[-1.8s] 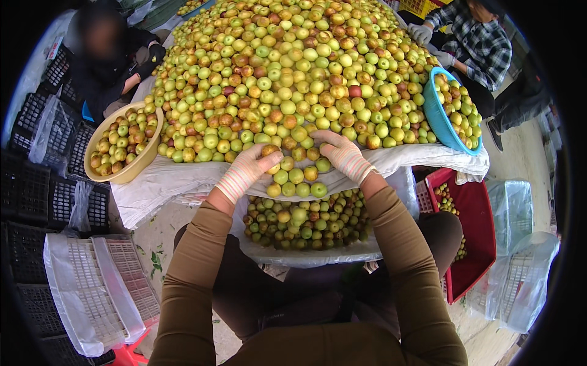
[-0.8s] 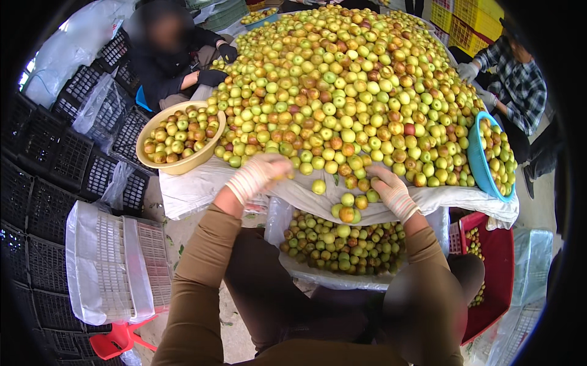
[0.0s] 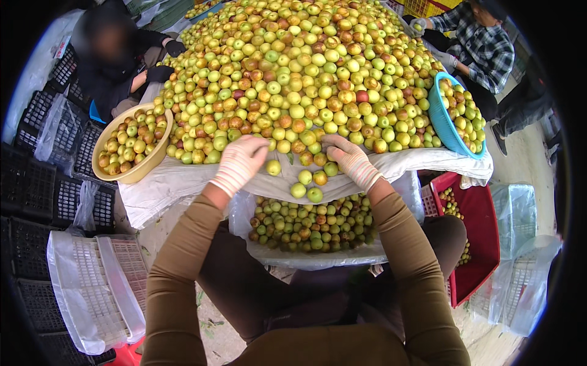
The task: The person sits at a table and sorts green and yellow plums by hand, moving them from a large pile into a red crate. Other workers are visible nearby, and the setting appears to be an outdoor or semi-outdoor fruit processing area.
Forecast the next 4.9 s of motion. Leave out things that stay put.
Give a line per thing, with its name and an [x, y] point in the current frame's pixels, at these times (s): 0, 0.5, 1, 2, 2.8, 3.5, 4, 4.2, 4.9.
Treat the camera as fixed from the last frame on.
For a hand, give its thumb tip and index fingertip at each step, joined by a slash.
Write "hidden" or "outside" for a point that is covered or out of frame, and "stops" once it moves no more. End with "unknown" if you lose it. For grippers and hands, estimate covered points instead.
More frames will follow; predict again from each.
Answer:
yellow-green plum: hidden hidden hidden [282, 185] [275, 179] [274, 177] [273, 177] [274, 177] [235, 170]
brown-spotted yellow plum: hidden hidden hidden hidden hidden [312, 161] [319, 159] [337, 158] hidden
left hand: [265, 150]/[266, 141] [278, 146]/[277, 143] [277, 159]/[275, 156] [272, 168]/[273, 159] [273, 191]/[272, 171] [273, 189]/[269, 170] [273, 189]/[268, 169] [274, 189]/[270, 169] [238, 152]/[254, 144]
right hand: [328, 149]/[321, 140] [326, 149]/[320, 139] [312, 169]/[308, 158] [327, 145]/[322, 132] [327, 147]/[322, 141] [305, 174]/[304, 153] [322, 158]/[314, 151] [344, 155]/[337, 147] [419, 170]/[419, 166]

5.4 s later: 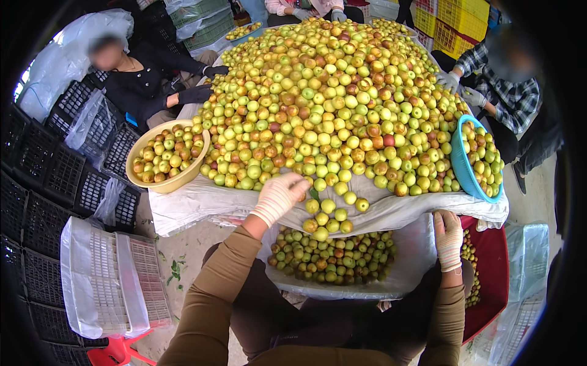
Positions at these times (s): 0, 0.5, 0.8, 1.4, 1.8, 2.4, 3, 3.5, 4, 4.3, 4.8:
handful of yellow plums: hidden hidden hidden hidden [300, 143] [301, 123] hidden hidden hidden [293, 138] [236, 156]
left hand: [308, 185]/[302, 182] [259, 184]/[254, 169] [271, 190]/[268, 173] [314, 159]/[313, 141] [306, 152]/[309, 136] [312, 124]/[311, 122] [305, 147]/[297, 129] [307, 158]/[298, 140] [305, 141]/[295, 134] [292, 120]/[296, 126] [232, 138]/[238, 139]
right hand: [436, 216]/[436, 215] [432, 217]/[432, 214] [429, 218]/[429, 215] [424, 221]/[426, 219] [423, 221]/[424, 219] [417, 221]/[419, 219] [399, 218]/[402, 215] [400, 221]/[402, 220] [400, 222]/[403, 220] [401, 223]/[403, 218] [414, 223]/[416, 223]

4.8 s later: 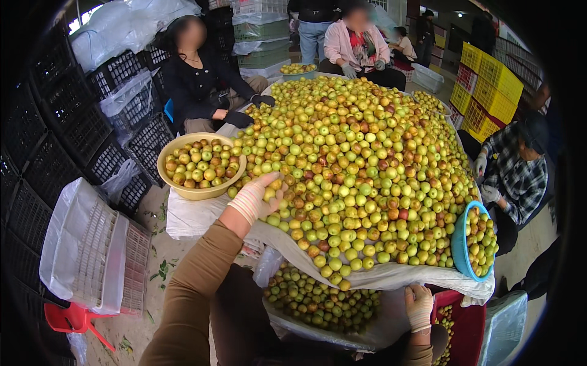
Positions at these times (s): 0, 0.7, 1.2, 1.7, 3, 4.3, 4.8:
handful of brown-yellow plums: hidden hidden hidden hidden [319, 230] hidden [306, 211]
left hand: [275, 172]/[279, 175] [207, 149]/[205, 151] [216, 132]/[218, 126] [310, 211]/[313, 205] [322, 214]/[326, 221] [308, 198]/[328, 204] [295, 191]/[316, 195]
right hand: [408, 289]/[410, 290] [407, 297]/[410, 296] [409, 291]/[414, 292] [415, 271]/[418, 267] [367, 195]/[367, 187] [316, 203]/[318, 200] [366, 175]/[366, 166]

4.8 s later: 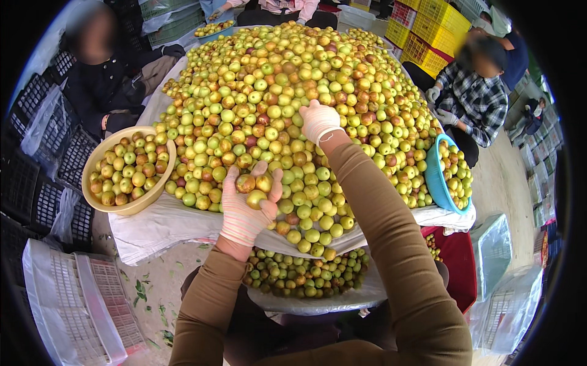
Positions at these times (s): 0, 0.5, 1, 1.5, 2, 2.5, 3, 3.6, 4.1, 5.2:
handful of brown-yellow plums: [255, 188] [261, 191] [254, 191] [263, 188] [243, 183] [95, 153] hidden hidden hidden hidden
pair of yellow plums: hidden hidden hidden [293, 146] [237, 166] hidden hidden hidden hidden hidden
left hand: [235, 167]/[260, 165] [242, 166]/[267, 172] [237, 166]/[266, 166] [240, 168]/[270, 155] [217, 168]/[240, 155] [102, 152]/[98, 145] [118, 148]/[109, 144] [162, 138]/[160, 133] [154, 136]/[153, 131] [242, 168]/[242, 153]
right hand: [311, 124]/[308, 114] [287, 112]/[284, 101] [272, 123]/[273, 114] [306, 123]/[281, 126] [248, 157]/[247, 142] [340, 176]/[338, 165] [333, 176]/[330, 165] [346, 186]/[342, 178] [335, 187]/[334, 178] [379, 193]/[393, 176]

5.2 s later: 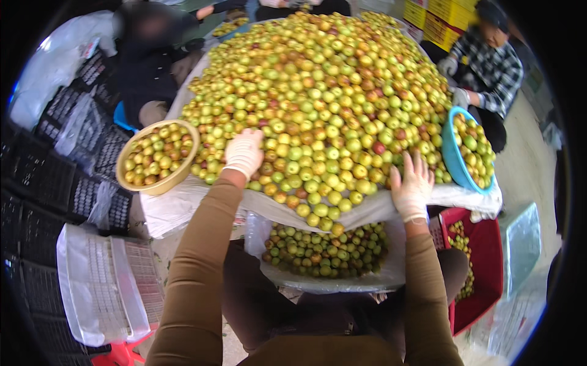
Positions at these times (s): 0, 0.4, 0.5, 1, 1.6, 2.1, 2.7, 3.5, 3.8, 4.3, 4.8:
left hand: [261, 149]/[261, 136] [176, 149]/[176, 147] [156, 158]/[154, 152] [173, 144]/[166, 133] [256, 127]/[261, 123] [327, 173]/[313, 155] [297, 149]/[291, 139] [311, 163]/[307, 146] stops
right hand: [396, 171]/[410, 154] [398, 172]/[411, 155] [398, 172]/[411, 155] [394, 172]/[409, 154] [386, 173]/[402, 155] [353, 177]/[339, 175] [431, 207]/[419, 203] [364, 171]/[366, 163] [353, 176]/[352, 169] [430, 192]/[435, 186] [471, 216]/[479, 208]

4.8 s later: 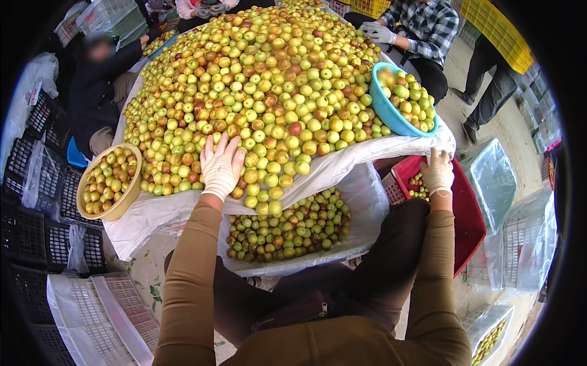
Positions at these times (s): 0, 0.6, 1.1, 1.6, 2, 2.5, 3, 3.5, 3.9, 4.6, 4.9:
red plum: [294, 129] [294, 129] [294, 129] [294, 129] [275, 189] [276, 206] hidden hidden hidden hidden hidden
white table cloth: [277, 201] [277, 201] [277, 201] [277, 201] [277, 201] [277, 201] [271, 195] [263, 194] [267, 192] [269, 197] [270, 199]
left hand: [242, 153]/[237, 138] [258, 171]/[252, 158] [219, 160]/[207, 145] [237, 156]/[234, 144] [244, 165]/[244, 154] [242, 175]/[240, 175] [233, 191]/[238, 204] [229, 190]/[235, 209] [229, 189]/[235, 207] [231, 191]/[237, 208] [233, 193]/[239, 208]
right hand: [423, 160]/[429, 150] [272, 163]/[268, 138] [295, 125]/[297, 106] [287, 135]/[282, 119] [280, 148]/[276, 136] [286, 160]/[287, 148] [311, 165]/[310, 174] [317, 165]/[315, 174] [317, 166]/[314, 177] [315, 169]/[313, 181] [314, 171]/[313, 182]

